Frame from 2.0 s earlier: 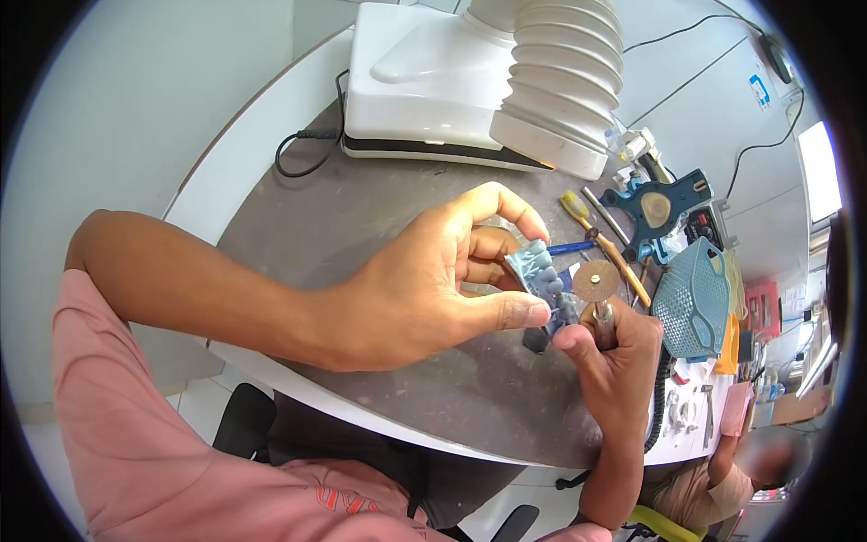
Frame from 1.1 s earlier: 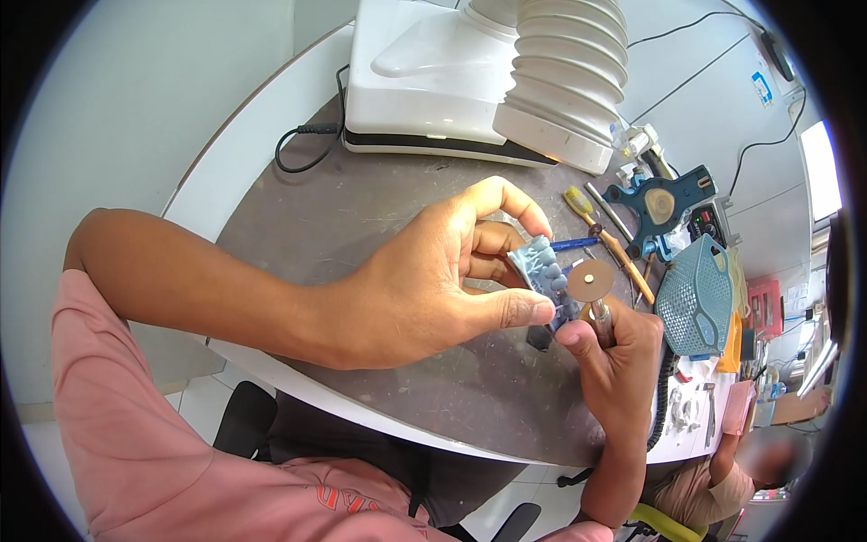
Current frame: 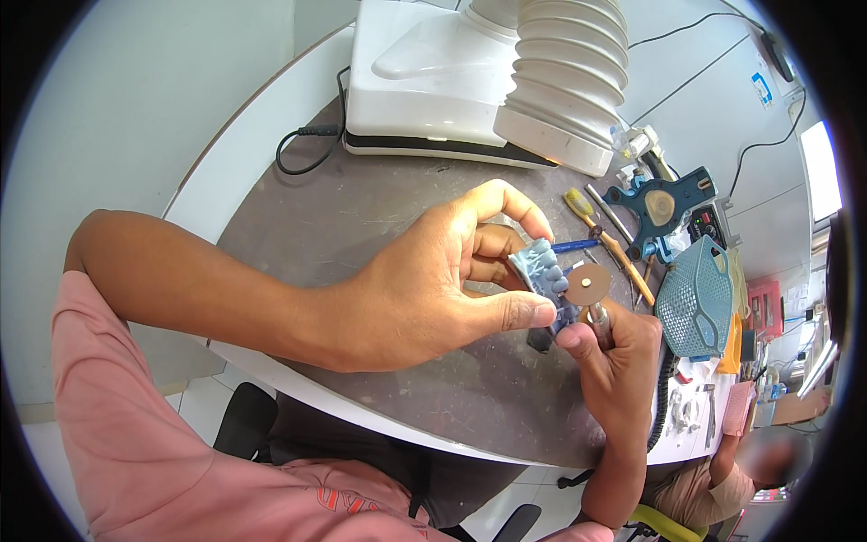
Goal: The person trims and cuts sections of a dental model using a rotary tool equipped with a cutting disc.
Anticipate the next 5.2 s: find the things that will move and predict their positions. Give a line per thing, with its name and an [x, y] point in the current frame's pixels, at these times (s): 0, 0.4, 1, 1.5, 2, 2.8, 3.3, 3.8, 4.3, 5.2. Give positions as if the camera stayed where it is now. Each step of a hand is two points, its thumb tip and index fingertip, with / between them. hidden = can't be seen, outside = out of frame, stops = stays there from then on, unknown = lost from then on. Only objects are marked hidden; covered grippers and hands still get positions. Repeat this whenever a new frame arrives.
rotary handpiece with cutting disc: [599, 320] [598, 320] [603, 320] [601, 322] [600, 322] [602, 322] [603, 322] [600, 324] [618, 319] [610, 335]

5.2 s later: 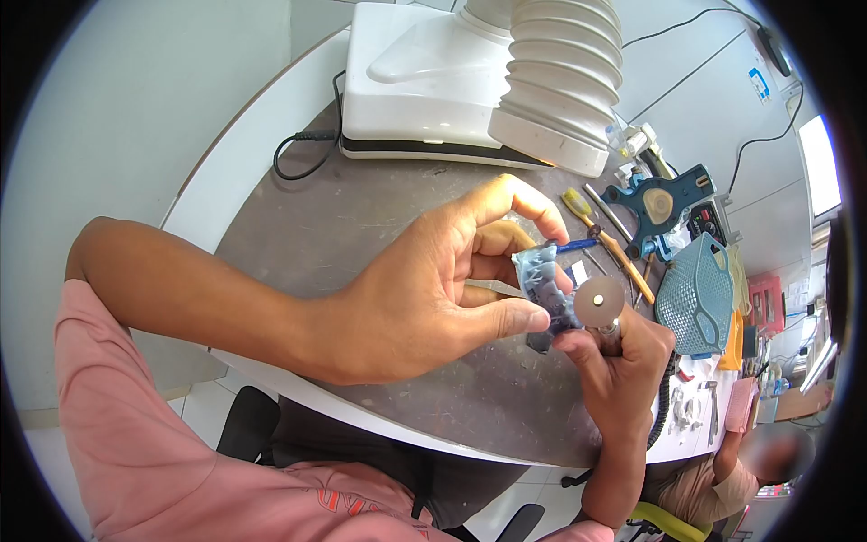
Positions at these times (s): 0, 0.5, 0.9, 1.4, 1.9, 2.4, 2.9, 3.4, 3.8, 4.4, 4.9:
rotary handpiece with cutting disc: [608, 335] [607, 335] [605, 334] [604, 334] [603, 333] [616, 329] [661, 286] [607, 275] stops
left hand: [543, 324]/[560, 235] [547, 334]/[562, 238] [548, 335]/[562, 240] [547, 333]/[560, 239] [547, 330]/[561, 242] [546, 321]/[565, 235] [541, 299]/[567, 221] [561, 324]/[556, 236] [566, 328]/[555, 242] [569, 328]/[554, 242] [552, 316]/[556, 227]
right hand: [538, 341]/[581, 326] [534, 346]/[571, 324] [535, 347]/[572, 331] [534, 347]/[571, 329] [534, 347]/[571, 327] [548, 335]/[609, 348] [630, 274]/[645, 298] [603, 279]/[612, 245] [597, 281]/[606, 249] [596, 279]/[603, 252] [596, 296]/[617, 265]

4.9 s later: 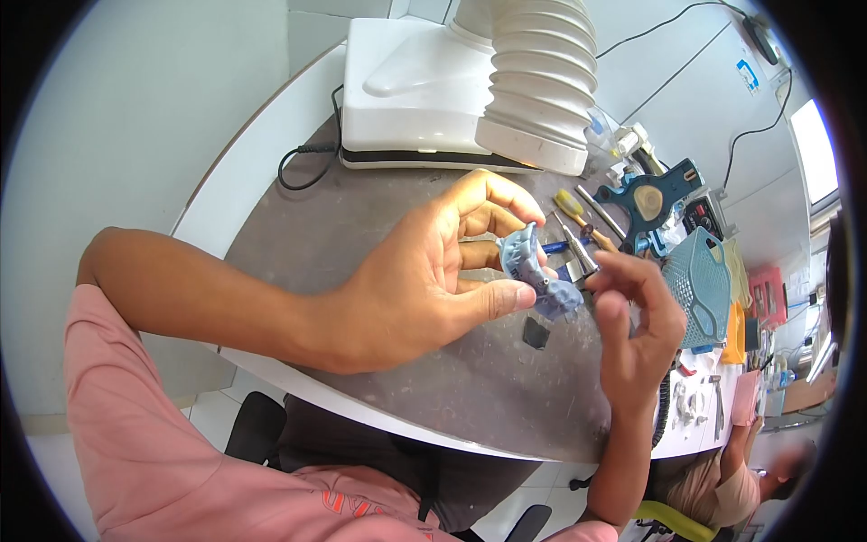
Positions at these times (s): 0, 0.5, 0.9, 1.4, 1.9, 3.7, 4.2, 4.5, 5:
blue dental model: [535, 275] [541, 280] [550, 304] [540, 293] stops
rotary handpiece with cutting disc: [588, 264] [588, 264] [588, 264] [595, 271] [636, 273] [596, 318] stops
left hand: [540, 306]/[541, 223] [532, 308]/[540, 221] [532, 299]/[534, 253] [539, 301]/[550, 256] [530, 296]/[524, 246] [535, 310]/[532, 255] stops
right hand: [586, 289]/[605, 259] [545, 322]/[577, 279] [576, 303]/[583, 259] [588, 277]/[601, 256] [618, 283]/[623, 291] [540, 357]/[592, 340] stops

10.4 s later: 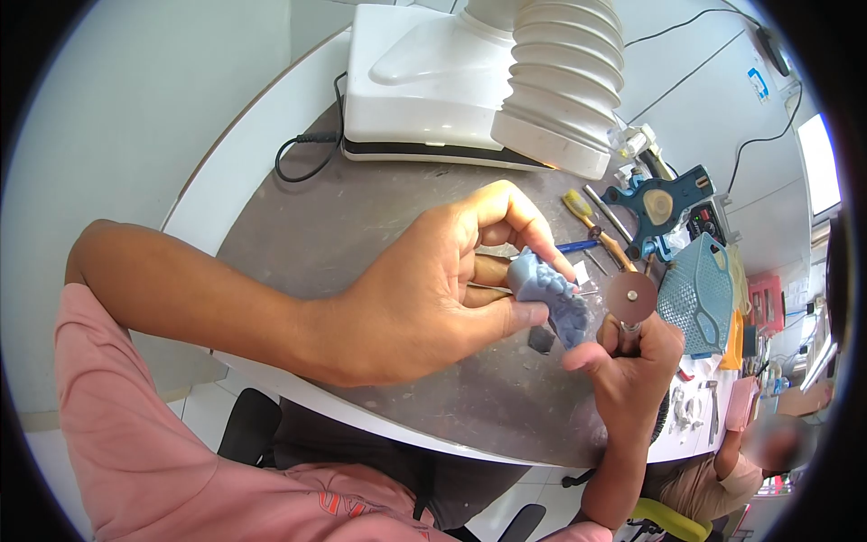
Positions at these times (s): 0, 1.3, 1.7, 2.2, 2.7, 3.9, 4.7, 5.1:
rotary handpiece with cutting disc: [629, 332] [638, 342] [627, 356] [661, 310] [647, 318] [612, 343] stops
left hand: [545, 321]/[548, 256] [552, 335]/[562, 250] [552, 339]/[569, 254] [546, 303]/[563, 250] [542, 308]/[568, 257] [550, 338]/[556, 280] stops
right hand: [542, 364]/[592, 319] [571, 329]/[603, 305] [546, 348]/[585, 318] [602, 296]/[626, 296] [583, 316]/[618, 306] [546, 343]/[588, 323] [543, 342]/[595, 346] [544, 340]/[597, 341]

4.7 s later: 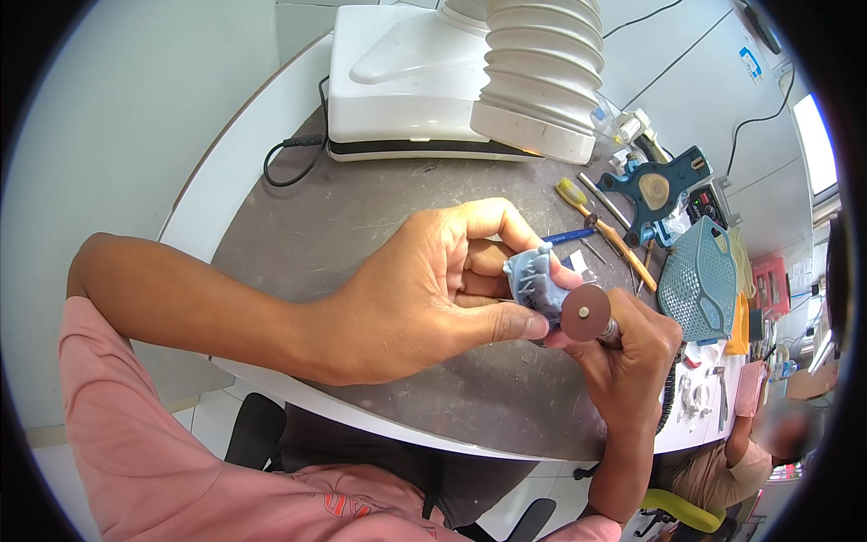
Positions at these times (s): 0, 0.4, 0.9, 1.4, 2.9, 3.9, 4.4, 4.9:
blue dental model: [539, 287] [539, 285] [546, 280] [546, 284] [545, 284] [546, 288] [540, 270] [545, 266]
rotary handpiece with cutting disc: [607, 331] [613, 333] [610, 315] [605, 316] [603, 315] [616, 313] [642, 293] [600, 262]
left hand: [541, 332]/[546, 272] [542, 334]/[548, 270] [546, 329]/[544, 264] [545, 332]/[541, 267] [545, 330]/[541, 268] [538, 329]/[551, 259] [538, 295]/[553, 236] [539, 276]/[541, 235]
right hand: [539, 334]/[593, 336] [539, 332]/[595, 331] [534, 340]/[608, 347] [534, 341]/[604, 349] [533, 340]/[600, 347] [537, 332]/[601, 336] [587, 289]/[626, 303] [600, 268]/[607, 240]

